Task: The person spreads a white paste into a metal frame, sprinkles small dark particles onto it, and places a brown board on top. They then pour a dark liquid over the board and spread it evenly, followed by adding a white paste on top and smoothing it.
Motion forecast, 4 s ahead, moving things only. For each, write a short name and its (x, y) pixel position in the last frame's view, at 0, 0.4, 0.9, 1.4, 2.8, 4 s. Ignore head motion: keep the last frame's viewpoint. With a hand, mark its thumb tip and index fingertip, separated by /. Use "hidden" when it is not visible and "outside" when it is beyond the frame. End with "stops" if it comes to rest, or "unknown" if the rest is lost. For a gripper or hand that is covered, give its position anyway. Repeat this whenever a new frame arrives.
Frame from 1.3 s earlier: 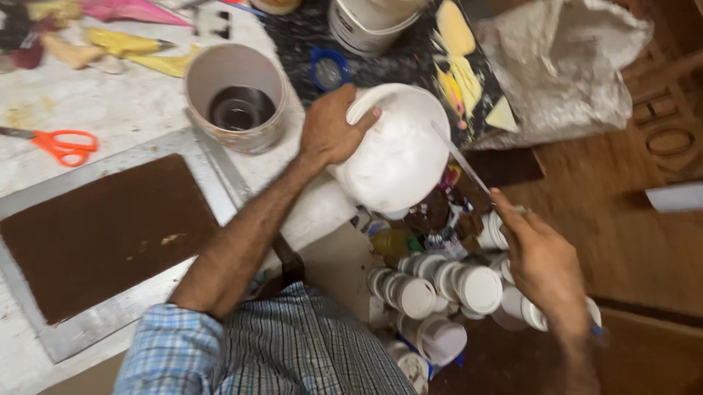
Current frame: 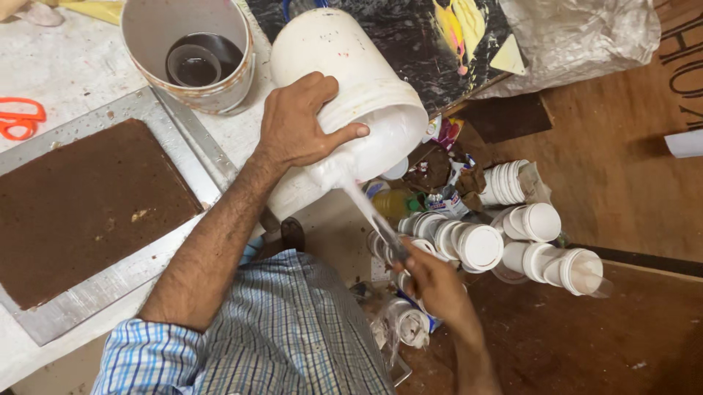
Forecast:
white plastic bucket of cream: (347, 94) (359, 101) (368, 101) (377, 92) (356, 74) (297, 77)
blue-handled metal spatula: (387, 233) (415, 162) (341, 189) (361, 228) (402, 223) (185, 212)
left hand: (367, 130)/(330, 105) (369, 137)/(337, 103) (365, 140)/(329, 110) (378, 135)/(337, 110) (308, 96)/(295, 106) outside
right hand: (405, 258)/(398, 228) (438, 210)/(433, 184) (355, 211)/(348, 182) (360, 216)/(344, 197) (406, 238)/(397, 204) (212, 253)/(184, 226)

